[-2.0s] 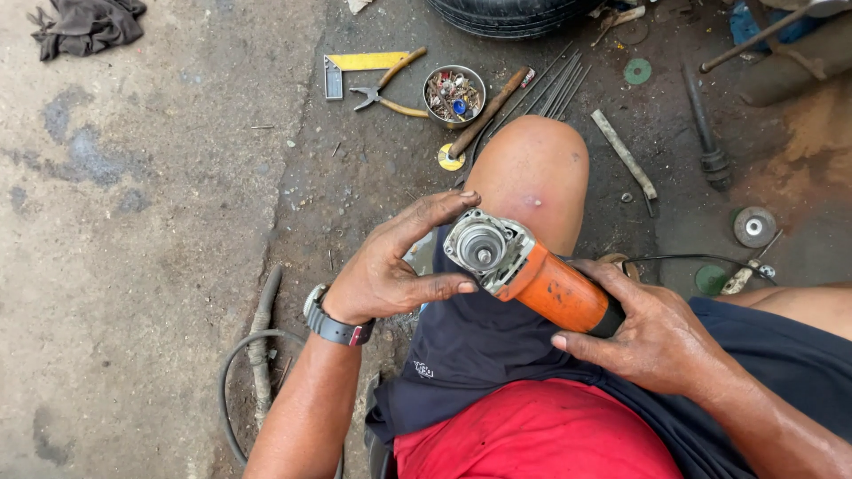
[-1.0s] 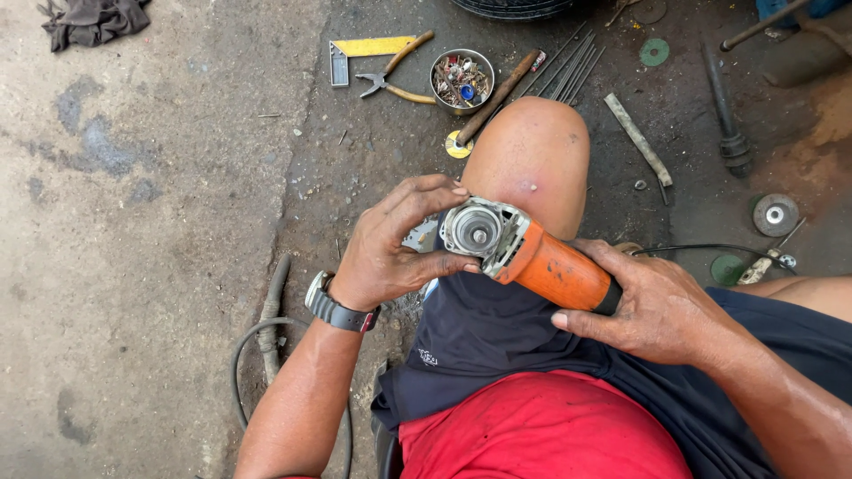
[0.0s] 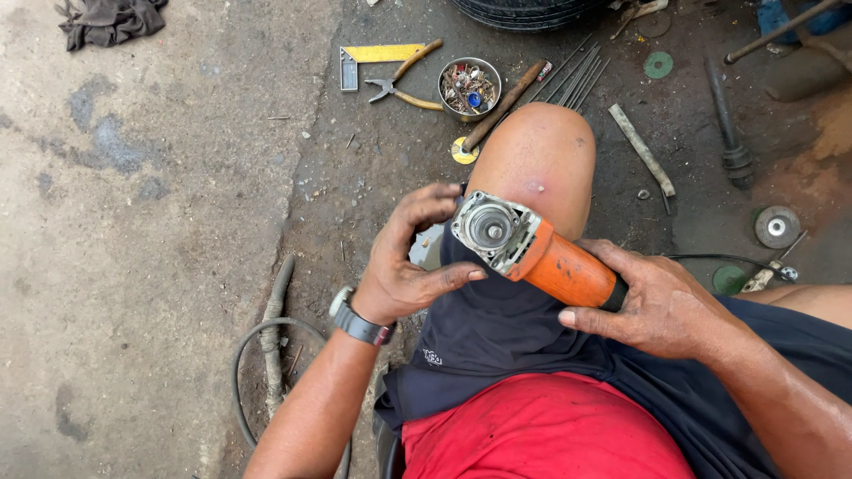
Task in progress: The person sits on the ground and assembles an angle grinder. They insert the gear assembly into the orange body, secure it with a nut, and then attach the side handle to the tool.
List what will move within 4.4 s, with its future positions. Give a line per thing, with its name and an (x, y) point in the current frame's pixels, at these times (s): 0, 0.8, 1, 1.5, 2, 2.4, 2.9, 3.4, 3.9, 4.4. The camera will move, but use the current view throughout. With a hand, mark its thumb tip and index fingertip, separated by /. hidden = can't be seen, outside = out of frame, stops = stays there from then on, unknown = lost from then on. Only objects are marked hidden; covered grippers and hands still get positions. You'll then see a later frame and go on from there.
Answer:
left hand: (477, 272)/(453, 204) (482, 263)/(489, 195) (478, 256)/(483, 197) (485, 255)/(492, 198) (490, 263)/(487, 193) (505, 249)/(474, 200) (501, 257)/(471, 208) (473, 267)/(493, 185) (474, 267)/(495, 194) (485, 267)/(503, 196)

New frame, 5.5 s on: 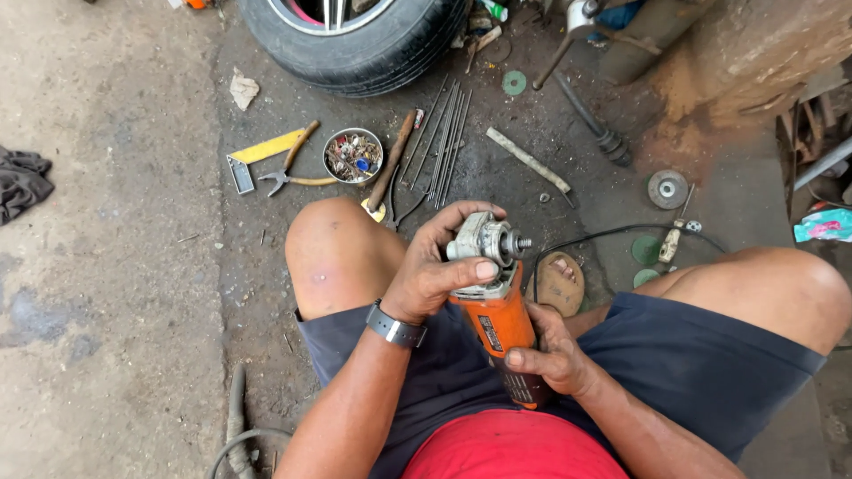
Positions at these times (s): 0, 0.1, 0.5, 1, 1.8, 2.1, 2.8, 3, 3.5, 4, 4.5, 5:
orange angle grinder: (499, 309) (499, 303) (494, 301) (495, 293) (486, 307) (493, 292) (493, 287) (492, 286) (500, 297) (482, 310) (492, 314) (489, 313)
left hand: (492, 272)/(500, 210) (493, 263)/(500, 206) (481, 263)/(490, 216) (488, 253)/(498, 209) (438, 289)/(485, 237) (431, 226)/(488, 211) (455, 214)/(486, 212) (451, 214)/(488, 209) (486, 249)/(506, 208) (494, 274)/(500, 232) (503, 279)/(506, 240) (503, 278)/(506, 238)
right hand: (501, 362)/(490, 317) (501, 356)/(490, 311) (502, 349)/(485, 299) (506, 345)/(490, 315) (489, 366)/(496, 314) (490, 350)/(507, 304) (487, 345)/(506, 299) (488, 346)/(506, 299) (511, 326)/(502, 286) (530, 270)/(532, 245) (545, 271)/(561, 262) (538, 267)/(550, 257)

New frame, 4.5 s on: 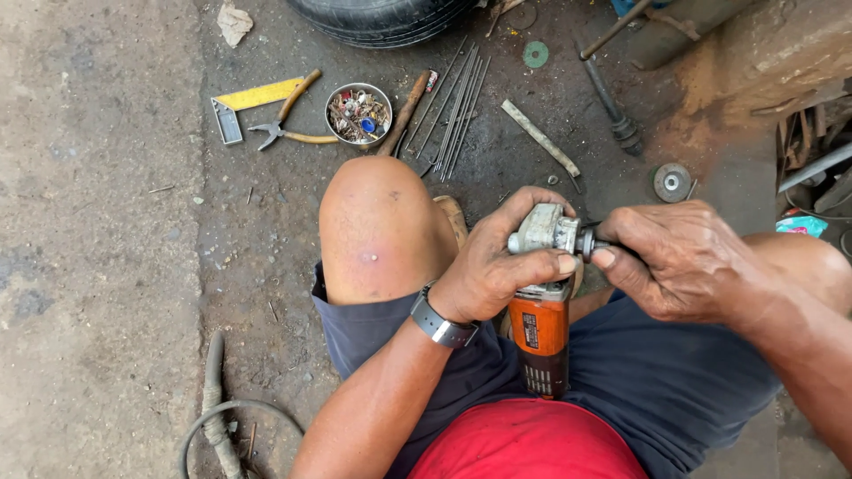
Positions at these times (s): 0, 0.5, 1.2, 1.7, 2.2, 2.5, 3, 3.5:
left hand: (570, 262)/(569, 220) (568, 262)/(567, 218) (565, 260)/(563, 217) (564, 258)/(563, 220) (567, 242)/(568, 218) (565, 239)/(568, 220) (568, 240)/(568, 219) (571, 245)/(565, 224)
right hand: (600, 257)/(613, 249) (595, 252)/(606, 242) (594, 236)/(610, 266) (596, 257)/(598, 223) (599, 238)/(624, 268) (600, 253)/(598, 221) (587, 260)/(594, 230) (585, 270)/(590, 223)

